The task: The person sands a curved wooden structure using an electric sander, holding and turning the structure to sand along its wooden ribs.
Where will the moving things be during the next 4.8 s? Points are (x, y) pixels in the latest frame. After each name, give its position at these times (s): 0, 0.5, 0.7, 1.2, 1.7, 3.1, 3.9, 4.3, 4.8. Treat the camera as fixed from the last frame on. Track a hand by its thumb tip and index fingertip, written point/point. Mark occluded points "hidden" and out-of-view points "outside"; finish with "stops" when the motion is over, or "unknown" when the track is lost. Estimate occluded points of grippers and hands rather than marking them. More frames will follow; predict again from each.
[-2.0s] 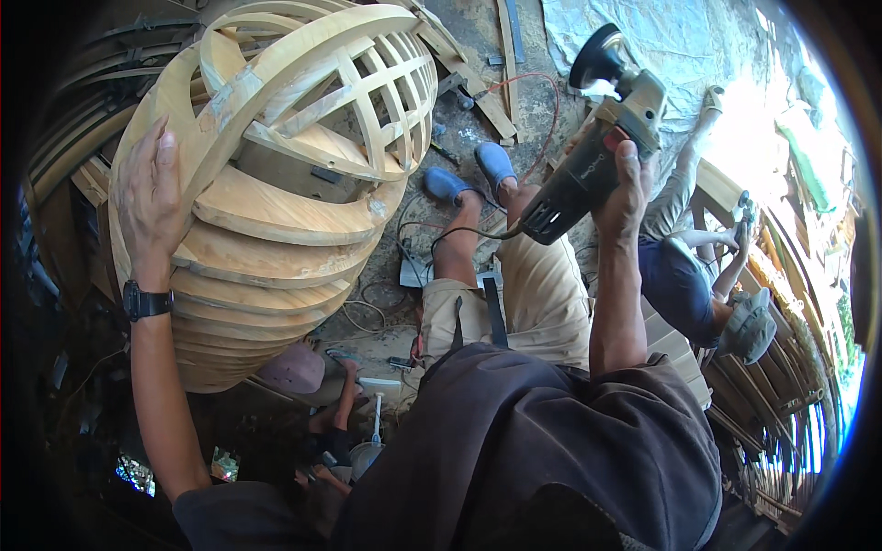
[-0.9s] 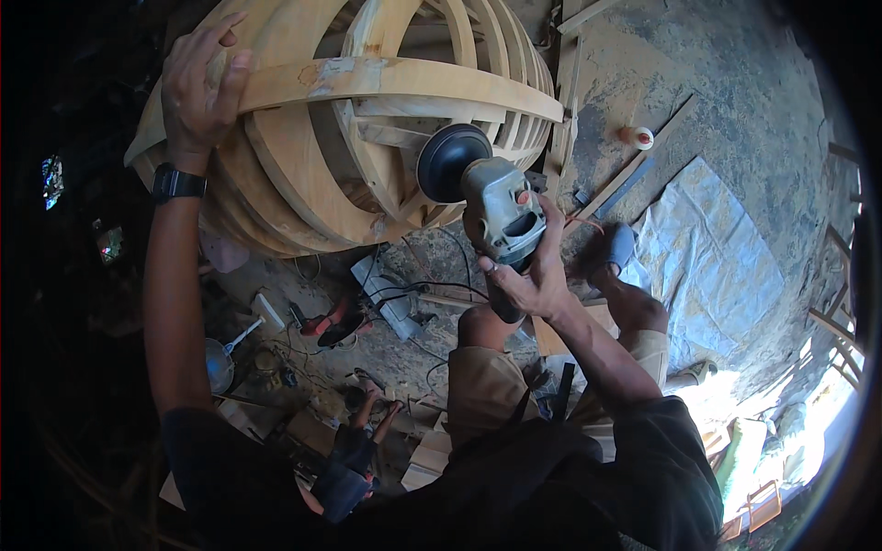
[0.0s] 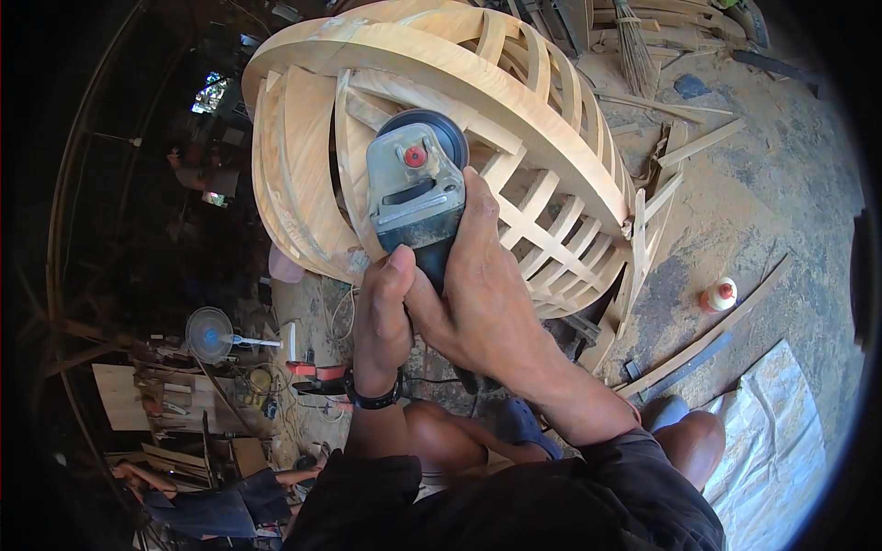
electric disc sander: (420, 207) (436, 194) (427, 197) (440, 186) (444, 181) (474, 211) (359, 159) (434, 202) (345, 147)
left hand: (387, 248)/(423, 207) (409, 224)/(449, 206) (407, 232)/(435, 198) (418, 214)/(455, 203) (421, 215)/(459, 212) (449, 240)/(472, 254) (326, 179)/(386, 193) (409, 225)/(438, 241) (308, 166)/(367, 185)
right hand: (403, 273)/(476, 174) (418, 245)/(492, 158) (415, 249)/(484, 163) (428, 237)/(494, 151) (435, 232)/(495, 141) (452, 252)/(521, 174) (340, 200)/(411, 125) (400, 241)/(484, 169) (324, 190)/(399, 125)

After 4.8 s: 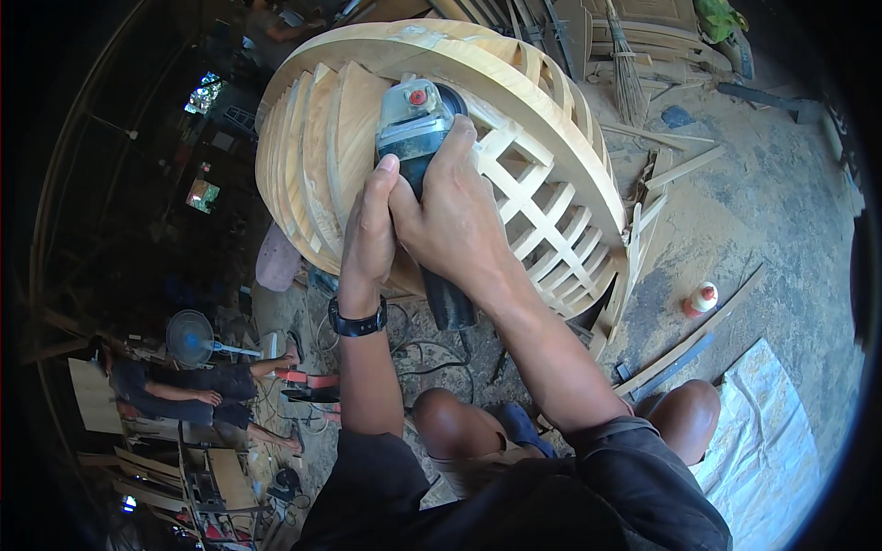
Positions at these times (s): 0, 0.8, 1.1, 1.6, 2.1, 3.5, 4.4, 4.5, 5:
electric disc sander: (415, 141) (403, 134) (428, 144) (510, 204) (509, 193) (551, 252) (619, 264) (597, 248) (557, 242)
left hand: (380, 151)/(425, 178) (371, 152)/(413, 160) (397, 158)/(437, 179) (481, 215)/(485, 239) (489, 206)/(493, 218) (532, 268)/(536, 272) (607, 363)/(600, 338) (595, 351)/(589, 320) (556, 347)/(550, 292)
right hand: (396, 174)/(463, 129) (384, 169)/(449, 128) (406, 181)/(476, 138) (487, 230)/(553, 191) (486, 230)/(554, 180) (533, 278)/(582, 234) (613, 260)/(653, 240) (589, 256)/(632, 236) (535, 261)/(588, 220)

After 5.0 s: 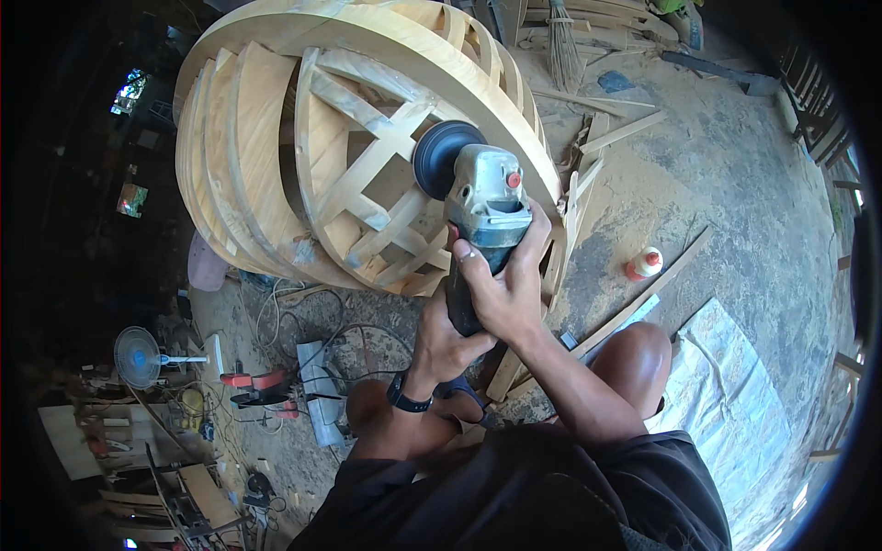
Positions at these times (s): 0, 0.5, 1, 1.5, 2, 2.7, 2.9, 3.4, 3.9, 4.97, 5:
electric disc sander: (487, 220) (490, 224) (484, 227) (485, 222) (508, 227) (517, 247) (499, 230) (455, 224) (461, 218) (438, 207) (442, 205)
left hand: (495, 332)/(483, 273) (503, 336)/(486, 272) (496, 341)/(478, 277) (498, 339)/(477, 278) (516, 339)/(488, 287) (506, 352)/(487, 296) (489, 344)/(469, 286) (465, 345)/(452, 280) (474, 337)/(449, 269) (459, 335)/(433, 263) (456, 334)/(432, 260)
right hand: (463, 245)/(521, 194) (462, 256)/(526, 197) (457, 259)/(521, 199) (462, 254)/(519, 199) (484, 252)/(540, 206) (491, 273)/(551, 231) (472, 262)/(538, 214) (428, 267)/(500, 205) (435, 264)/(504, 199) (425, 248)/(493, 183) (422, 248)/(491, 182)

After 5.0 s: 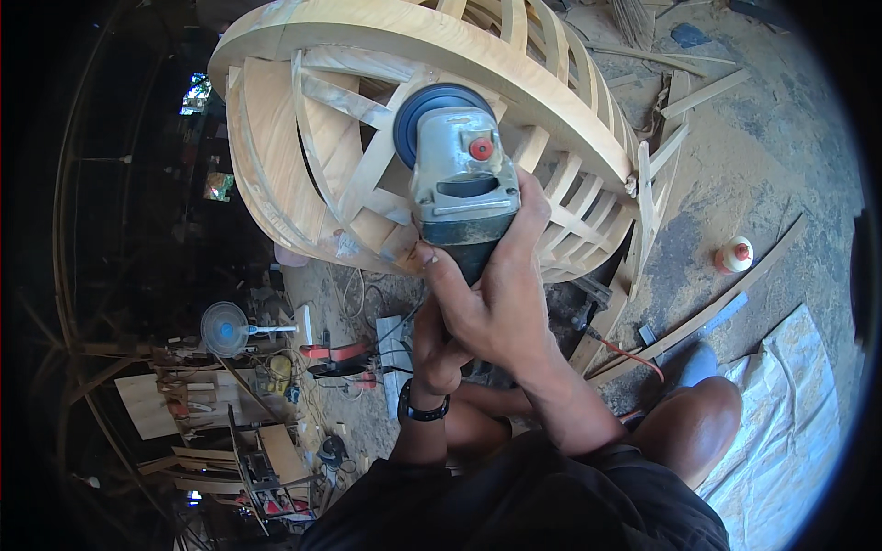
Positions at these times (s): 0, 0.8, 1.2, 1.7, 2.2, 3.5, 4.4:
electric disc sander: (464, 197) (454, 189) (533, 224) (433, 251) (473, 201) (504, 222) (489, 215)
left hand: (480, 345)/(469, 256) (472, 337)/(465, 258) (507, 348)/(508, 288) (393, 298)/(445, 260) (460, 239)/(481, 220) (488, 262)/(493, 239) (468, 251)/(478, 235)
right hand: (434, 251)/(518, 166) (425, 246)/(510, 160) (496, 263)/(569, 206) (409, 313)/(490, 222) (438, 256)/(527, 177) (467, 272)/(547, 199) (453, 265)/(530, 194)

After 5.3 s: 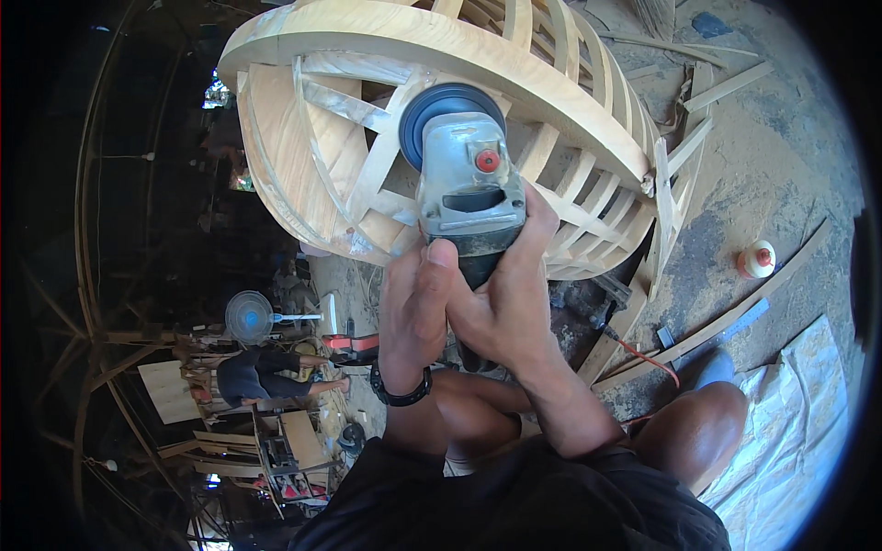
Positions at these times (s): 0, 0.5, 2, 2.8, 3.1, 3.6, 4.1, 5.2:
electric disc sander: (470, 200) (470, 197) (577, 338) (544, 272) (492, 256) (490, 239) (484, 227) (487, 217)
left hand: (433, 242)/(473, 220) (436, 239)/(470, 216) (559, 422)/(547, 367) (345, 26)/(386, 10) (424, 9)/(418, 20) (419, 294)/(440, 282) (476, 251)/(450, 285) (466, 271)/(450, 281)
right hand: (438, 258)/(520, 180) (434, 255)/(518, 180) (595, 356)/(600, 292) (516, 283)/(597, 261) (450, 265)/(554, 245) (439, 252)/(550, 236) (426, 238)/(545, 229) (424, 237)/(545, 221)

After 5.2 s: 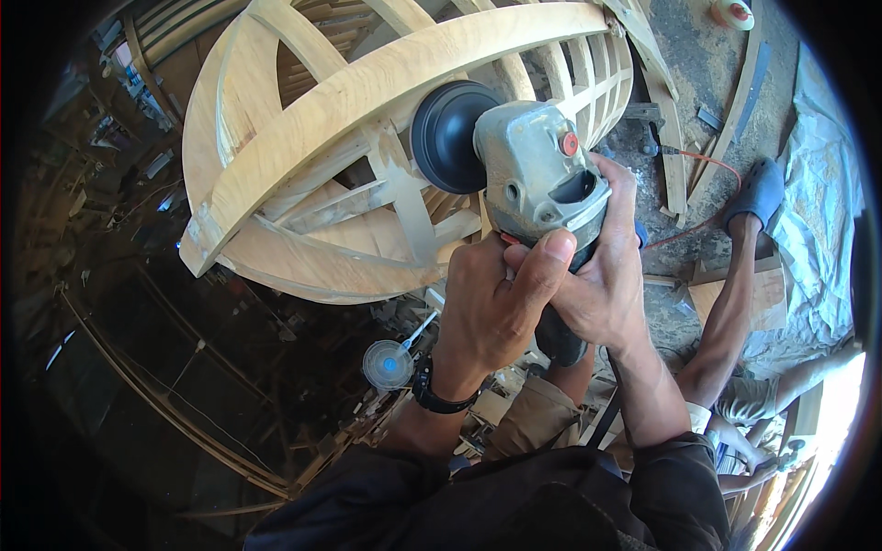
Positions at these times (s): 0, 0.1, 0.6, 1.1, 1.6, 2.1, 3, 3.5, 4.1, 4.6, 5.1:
electric disc sander: (540, 193) (540, 198) (534, 198) (529, 216) (502, 224) (489, 236) (457, 249) (448, 254) (487, 233) (458, 241) (432, 259)
left hand: (569, 259)/(552, 261) (567, 253)/(554, 262) (557, 245)/(553, 257) (533, 260)/(539, 264) (501, 279)/(523, 249) (483, 297)/(518, 258) (442, 325)/(488, 250) (424, 330)/(489, 257) (464, 302)/(510, 260) (433, 313)/(492, 257) (414, 328)/(485, 271)
right hand: (513, 255)/(581, 152) (512, 261)/(581, 158) (508, 260)/(579, 156) (504, 276)/(582, 175) (475, 292)/(553, 180) (470, 308)/(543, 188) (449, 329)/(519, 200) (444, 333)/(509, 203) (457, 309)/(539, 188) (443, 324)/(513, 193) (436, 342)/(498, 207)

